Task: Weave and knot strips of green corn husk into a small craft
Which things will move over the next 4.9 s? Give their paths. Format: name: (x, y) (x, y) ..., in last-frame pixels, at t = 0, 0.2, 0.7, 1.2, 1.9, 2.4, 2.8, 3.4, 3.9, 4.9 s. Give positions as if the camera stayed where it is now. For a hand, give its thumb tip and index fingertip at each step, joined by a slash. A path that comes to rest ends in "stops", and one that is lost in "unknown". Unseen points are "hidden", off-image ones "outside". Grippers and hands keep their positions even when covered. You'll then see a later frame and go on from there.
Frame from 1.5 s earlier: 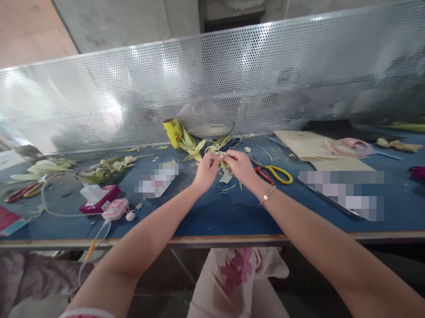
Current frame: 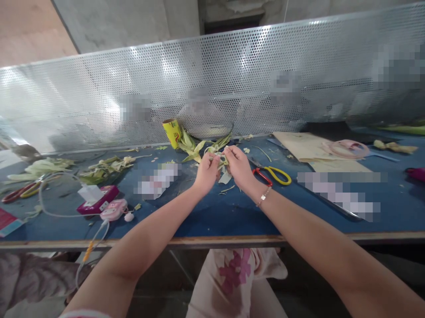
left hand: (221, 153)/(216, 160) (216, 151)/(212, 159) (223, 153)/(216, 160) (217, 152)/(212, 160) (222, 157)/(221, 161) (227, 156)/(218, 161) (225, 155)/(217, 159) (215, 155)/(219, 157) (224, 166)/(228, 159) (222, 167)/(224, 167)
right hand: (224, 147)/(224, 157) (226, 147)/(227, 156) (228, 145)/(228, 155) (222, 152)/(229, 160) (221, 151)/(224, 155) (223, 148)/(228, 153) (224, 148)/(229, 154) (223, 154)/(229, 158) (228, 155)/(235, 156) (224, 157)/(231, 159)

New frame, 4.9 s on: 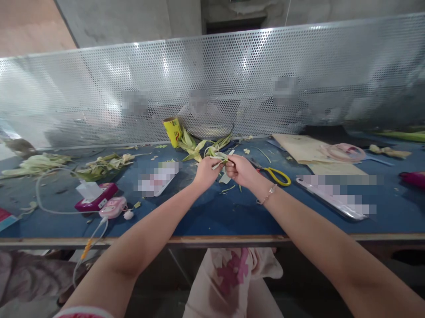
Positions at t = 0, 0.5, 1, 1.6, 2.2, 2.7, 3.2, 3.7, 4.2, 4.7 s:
left hand: (223, 167)/(225, 167) (220, 156)/(219, 161) (220, 157)/(217, 161) (216, 151)/(213, 159) (220, 152)/(215, 160) (222, 157)/(219, 163) (225, 158)/(220, 164) (218, 154)/(216, 160) stops

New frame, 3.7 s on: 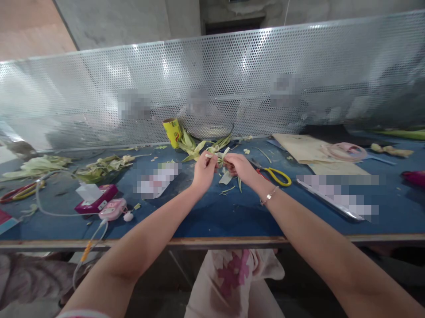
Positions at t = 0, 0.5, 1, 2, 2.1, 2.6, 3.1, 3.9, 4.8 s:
left hand: (218, 155)/(215, 161) (216, 153)/(214, 159) (217, 153)/(213, 160) (220, 155)/(214, 162) (221, 155)/(215, 161) (212, 150)/(214, 159) (212, 150)/(209, 163) (207, 148)/(207, 159) (215, 153)/(211, 165)
right hand: (223, 159)/(230, 164) (222, 164)/(224, 168) (220, 164)/(221, 168) (220, 167)/(220, 167) (219, 167)/(220, 169) (221, 165)/(219, 167) (216, 169)/(216, 171) (212, 164)/(215, 165) (216, 170)/(215, 167)

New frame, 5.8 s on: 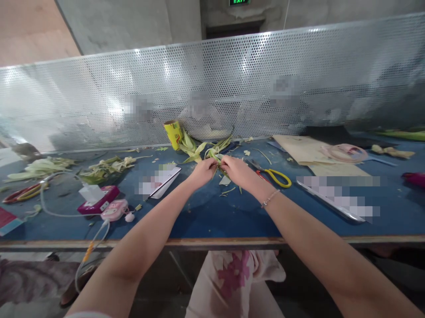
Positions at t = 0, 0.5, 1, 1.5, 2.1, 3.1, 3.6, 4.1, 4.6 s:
left hand: (215, 166)/(217, 170) (221, 166)/(217, 171) (222, 164)/(215, 168) (219, 160)/(215, 165) (221, 165)/(219, 161) (221, 161)/(218, 161) (224, 166)/(218, 162) (225, 164)/(220, 165) (224, 161)/(220, 164)

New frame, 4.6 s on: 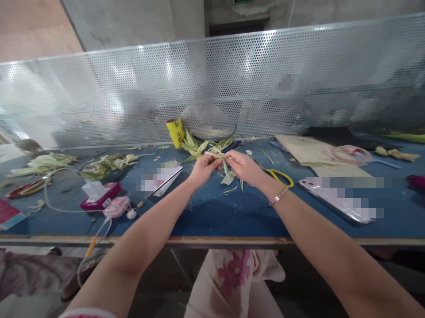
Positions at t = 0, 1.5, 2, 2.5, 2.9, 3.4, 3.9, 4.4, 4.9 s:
left hand: (226, 160)/(222, 163) (220, 161)/(219, 170) (222, 161)/(222, 168) (221, 162)/(218, 168) (222, 162)/(220, 167) (219, 161)/(216, 168) (219, 167)/(219, 172) stops

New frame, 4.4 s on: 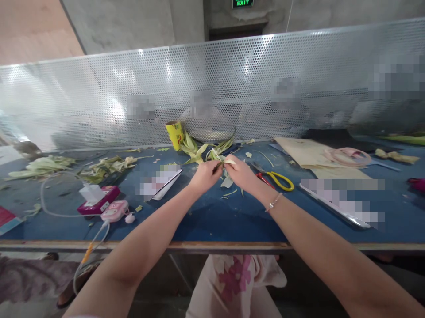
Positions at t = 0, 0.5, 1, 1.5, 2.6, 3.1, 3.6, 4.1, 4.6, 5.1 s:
left hand: (220, 168)/(218, 174) (219, 168)/(218, 174) (219, 167)/(218, 173) (218, 157)/(222, 157) (218, 157)/(216, 164) (217, 162)/(214, 168) (215, 157)/(213, 166) (213, 157)/(211, 164) (213, 156)/(218, 158) (218, 161)/(225, 158)
right hand: (225, 163)/(227, 168) (224, 165)/(228, 169) (223, 165)/(226, 170) (230, 158)/(229, 162) (225, 163)/(224, 167) (225, 166)/(224, 172) (221, 167)/(220, 171) (221, 166)/(219, 169) (215, 170)/(222, 177) (225, 165)/(222, 168)

